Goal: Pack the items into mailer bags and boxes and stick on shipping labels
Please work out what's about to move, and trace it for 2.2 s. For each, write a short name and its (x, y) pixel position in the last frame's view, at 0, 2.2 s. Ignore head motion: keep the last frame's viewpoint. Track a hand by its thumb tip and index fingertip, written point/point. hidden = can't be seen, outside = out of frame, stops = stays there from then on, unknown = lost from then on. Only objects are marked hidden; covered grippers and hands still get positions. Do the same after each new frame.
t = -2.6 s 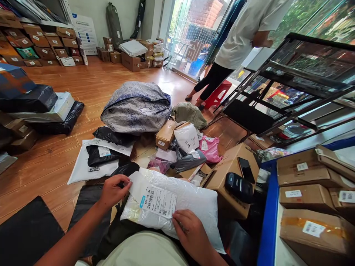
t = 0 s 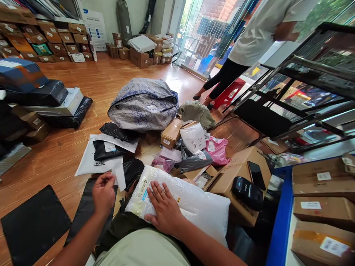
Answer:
white padded mailer bag: (180, 205) (130, 153)
white label backing paper: (118, 174) (97, 201)
left hand: (115, 176)/(111, 177) (95, 199)/(91, 200)
right hand: (147, 215)/(147, 190) (137, 140)/(137, 135)

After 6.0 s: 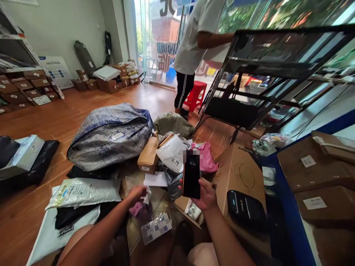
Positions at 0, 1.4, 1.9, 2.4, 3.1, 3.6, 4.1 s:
black smartphone: (191, 174) (177, 198) (163, 202) (149, 189) (143, 186) (141, 187) (141, 188)
clear plastic bag with pink item: (140, 208) hidden (128, 240) stops
right hand: (198, 179)/(190, 174) (171, 216)/(168, 191) (163, 222)/(160, 196) (152, 213)/(151, 191) (147, 213)/(145, 189) (148, 216)/(144, 190) (148, 218)/(143, 191)

